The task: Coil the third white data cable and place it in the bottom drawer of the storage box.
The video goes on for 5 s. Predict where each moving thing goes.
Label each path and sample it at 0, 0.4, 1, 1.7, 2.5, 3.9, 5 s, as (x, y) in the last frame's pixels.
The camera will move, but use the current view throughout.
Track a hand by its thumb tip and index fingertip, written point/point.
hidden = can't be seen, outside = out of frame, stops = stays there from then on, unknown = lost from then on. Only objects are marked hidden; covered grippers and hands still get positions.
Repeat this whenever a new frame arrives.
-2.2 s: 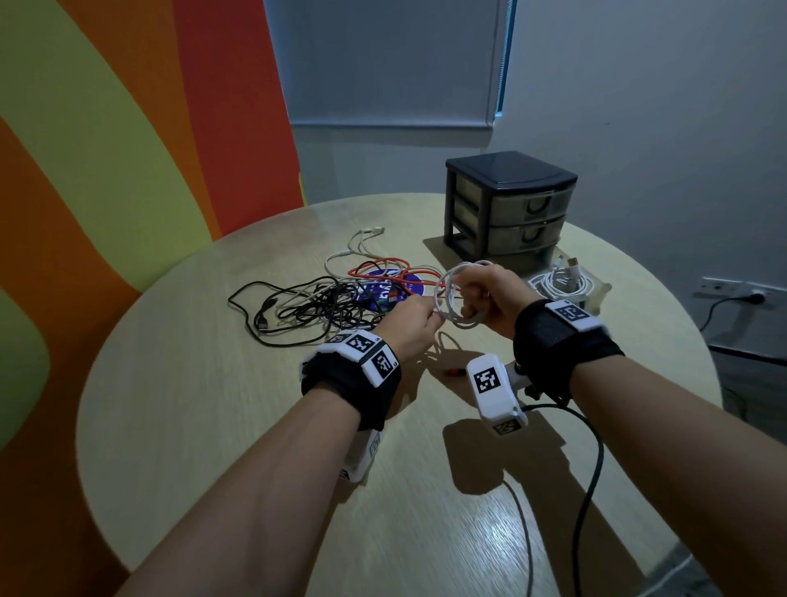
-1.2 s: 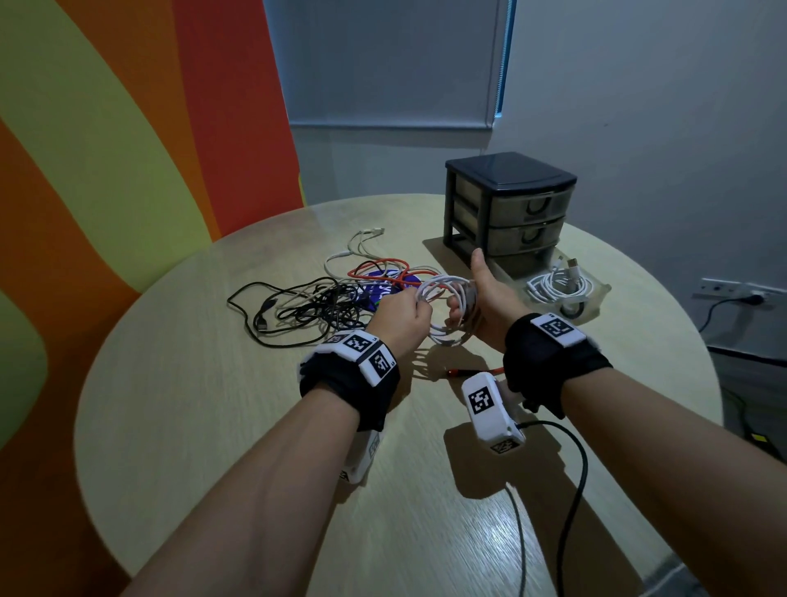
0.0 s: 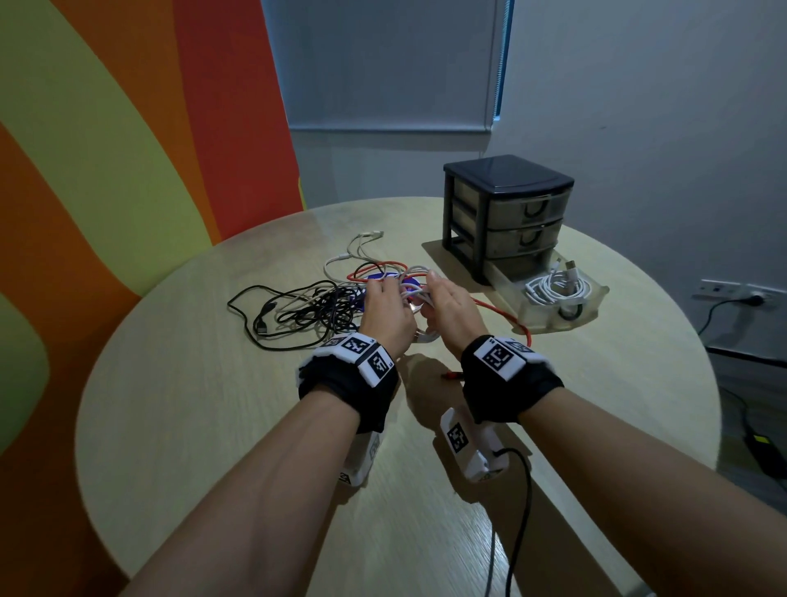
white data cable: (418, 303) (430, 321) (424, 308) (424, 309) (421, 310) (451, 322) (448, 347)
left hand: (400, 301)/(399, 289) (412, 302)/(431, 273) (392, 300)/(398, 282) (394, 297)/(390, 280) (385, 301)/(381, 292) (407, 275)/(407, 295) (454, 300)/(453, 300)
right hand: (426, 270)/(406, 291) (433, 302)/(434, 298) (436, 285)/(421, 294) (438, 268)/(410, 298) (417, 296)/(406, 298) (462, 270)/(464, 300) (441, 275)/(450, 321)

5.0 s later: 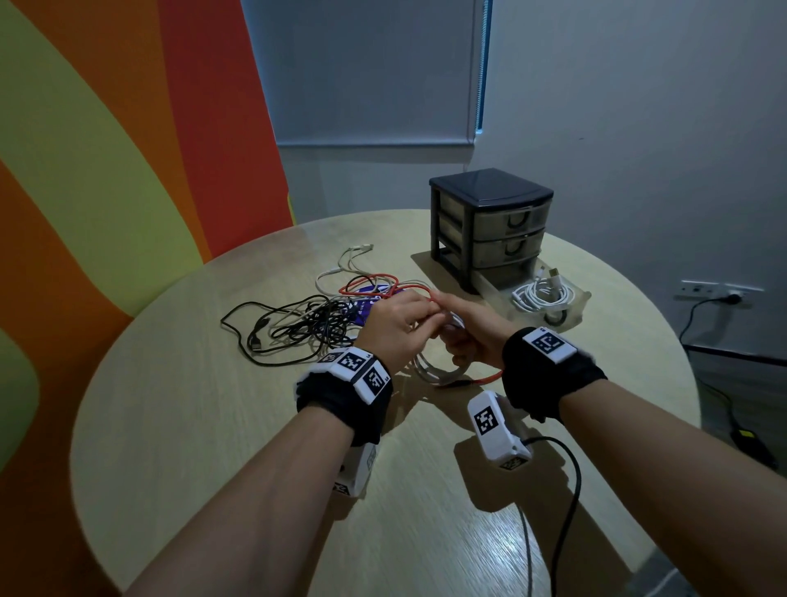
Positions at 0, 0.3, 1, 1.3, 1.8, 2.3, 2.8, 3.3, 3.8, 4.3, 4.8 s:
white data cable: (439, 357) (439, 345) (429, 326) (428, 331) (425, 320) (429, 320) (418, 317) (434, 326) (424, 322) (415, 311) (412, 321)
left hand: (443, 310)/(442, 311) (433, 304)/(437, 300) (414, 305)/(418, 277) (406, 311)/(417, 286) (396, 302)/(394, 294) (405, 301)/(406, 287) (386, 308)/(385, 296) (405, 304)/(408, 292) (394, 311)/(392, 296) (390, 313)/(387, 299) (389, 313)/(389, 307)
right hand: (430, 287)/(441, 331) (431, 289)/(438, 323) (433, 275)/(428, 307) (425, 277)/(414, 305) (438, 285)/(421, 305) (440, 283)/(429, 305) (439, 320)/(425, 316) (462, 299)/(469, 287) (442, 298)/(419, 305) (402, 319)/(409, 310) (417, 294)/(411, 284)

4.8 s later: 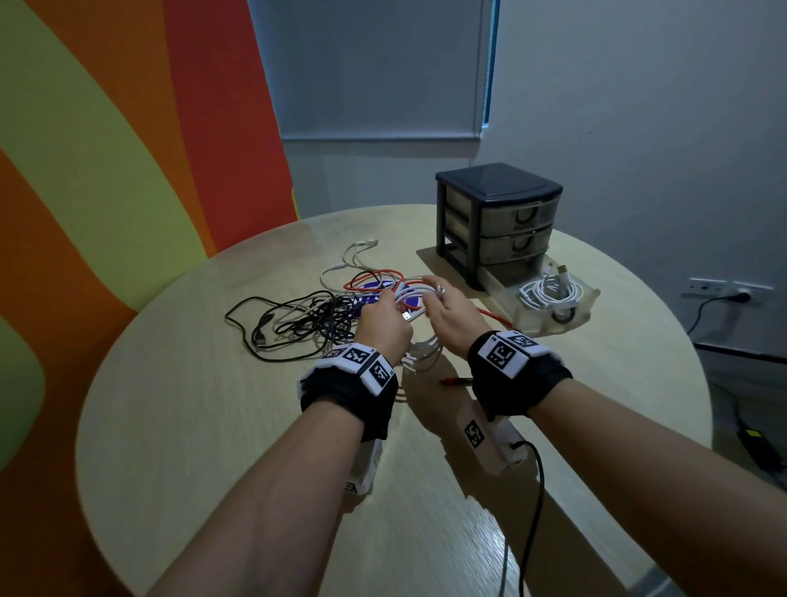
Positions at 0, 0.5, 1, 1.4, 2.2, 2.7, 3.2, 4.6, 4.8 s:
white data cable: (418, 318) (417, 316) (411, 324) (420, 320) (443, 321) (431, 317) (442, 318) (493, 285) (479, 306)
left hand: (395, 310)/(395, 303) (388, 319)/(381, 311) (383, 311)/(389, 308) (398, 300)/(405, 283) (416, 325)/(424, 306) (407, 298)/(408, 282) (439, 294)/(431, 284) (441, 322)/(433, 318) (430, 309)/(425, 307)
right hand: (423, 290)/(417, 281) (468, 241)/(459, 293) (444, 298)/(430, 292) (442, 306)/(433, 301) (430, 337)/(438, 331) (434, 303)/(427, 290) (458, 285)/(449, 296) (526, 256)/(509, 271) (503, 281)/(493, 289)

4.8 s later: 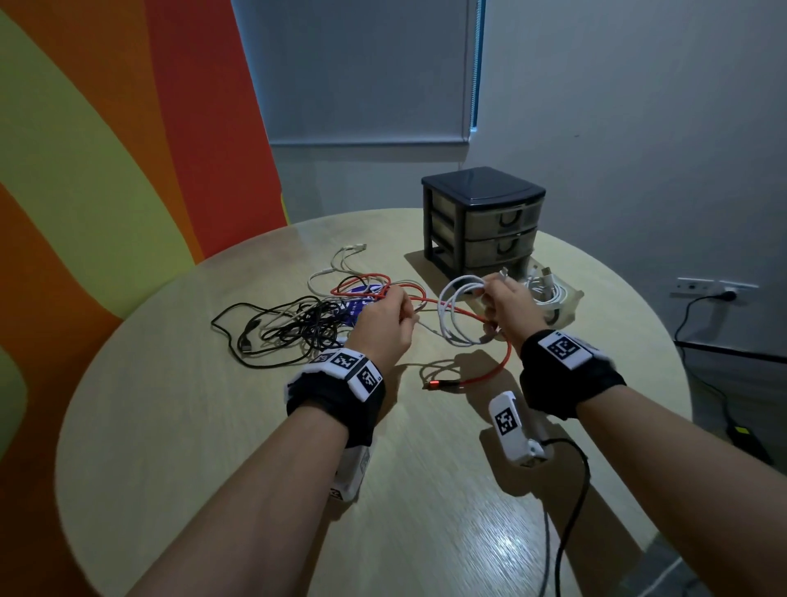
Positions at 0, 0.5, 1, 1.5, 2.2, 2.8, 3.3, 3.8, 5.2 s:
white data cable: (462, 309) (454, 317) (441, 313) (437, 324) (444, 305) (438, 329) (441, 334) (437, 328) (437, 323)
left hand: (414, 313)/(409, 311) (421, 314)/(425, 313) (414, 313)/(425, 306) (431, 301)/(428, 287) (380, 282)/(377, 277) (410, 321)/(426, 317) (414, 328)/(422, 309) (435, 332)/(433, 301) (431, 302)/(430, 277)
right hand: (486, 284)/(475, 292) (467, 277)/(465, 298) (451, 279)/(444, 293) (444, 290)/(435, 295) (459, 285)/(450, 276) (436, 304)/(425, 292) (432, 306)/(427, 306) (428, 300)/(426, 299) (433, 298)/(425, 305)

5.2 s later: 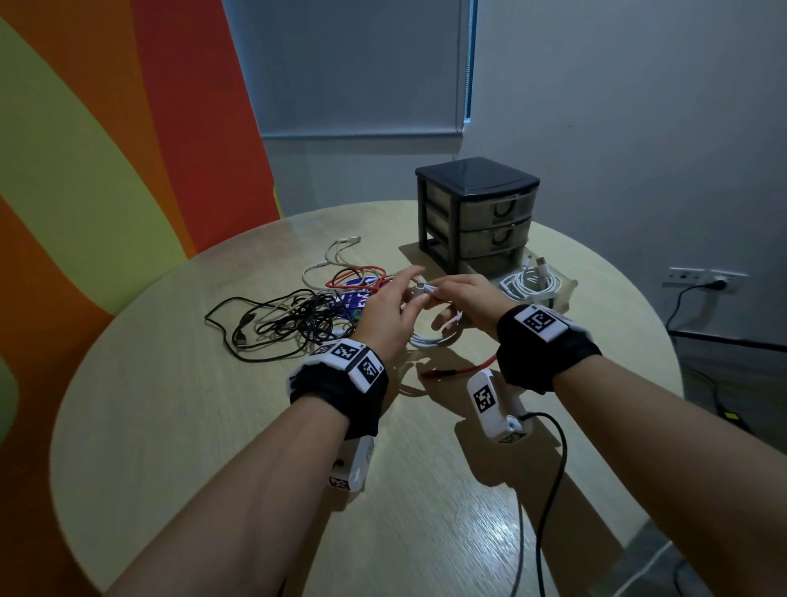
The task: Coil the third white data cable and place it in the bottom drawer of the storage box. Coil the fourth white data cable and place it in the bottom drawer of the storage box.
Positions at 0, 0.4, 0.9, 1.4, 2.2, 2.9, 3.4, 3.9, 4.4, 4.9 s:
white data cable: (433, 314) (479, 297) (524, 261) (510, 285) stops
white data cable: hidden hidden hidden hidden hidden (414, 301) (408, 302) (405, 313) (419, 270) (398, 263)
left hand: (426, 292)/(426, 268) (471, 271)/(463, 259) (506, 252)/(499, 243) (493, 266)/(493, 267) (502, 269)/(487, 261) (393, 296)/(392, 293) (405, 308)/(406, 296) (392, 320)/(386, 312) (402, 280)/(403, 281) (394, 261)/(400, 254)
right hand: (429, 289)/(421, 296) (500, 277)/(489, 275) (540, 254)/(540, 246) (528, 267)/(532, 274) (541, 256)/(538, 263) (449, 295)/(449, 301) (427, 310)/(411, 302) (425, 312)/(412, 300) (428, 265)/(436, 269) (410, 265)/(407, 238)

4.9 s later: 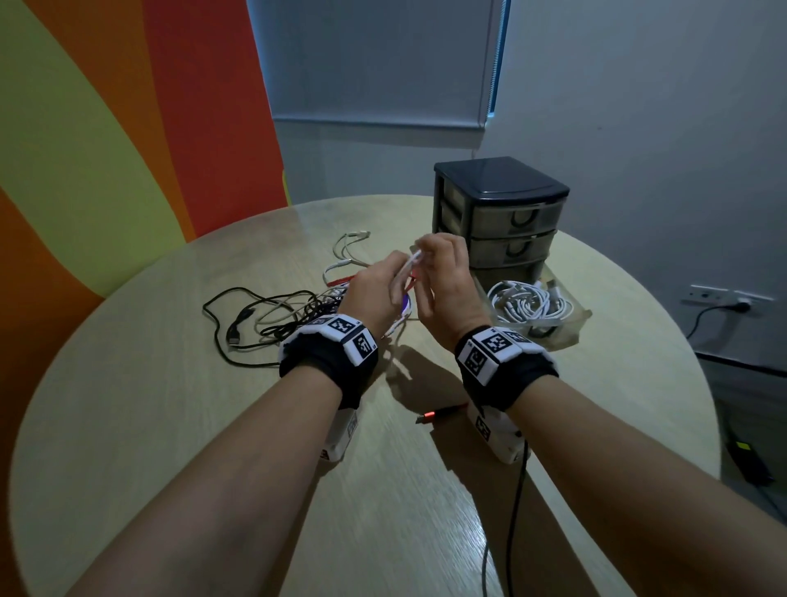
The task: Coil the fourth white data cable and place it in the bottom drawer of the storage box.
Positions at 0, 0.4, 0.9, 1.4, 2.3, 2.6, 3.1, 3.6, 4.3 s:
white data cable: (408, 267) (408, 237) (411, 117) outside (388, 149) (405, 143) outside (421, 167) (444, 212)
red cable: (409, 286) (409, 286) (409, 286) (409, 286) (412, 255) (452, 216) (432, 211) (382, 288) (433, 350)
left hand: (404, 266)/(411, 258) (400, 224)/(404, 225) (406, 183)/(396, 189) (417, 232)/(420, 230) (388, 116)/(392, 154) (396, 108)/(396, 170) (414, 200)/(413, 230) (319, 285)/(300, 277) (456, 259)/(458, 264)
right hand: (422, 272)/(421, 241) (425, 273)/(425, 262) (459, 118)/(445, 128) outside (428, 204)/(412, 225) (445, 149)/(438, 154) outside (508, 91)/(505, 93) (450, 216)/(466, 189)

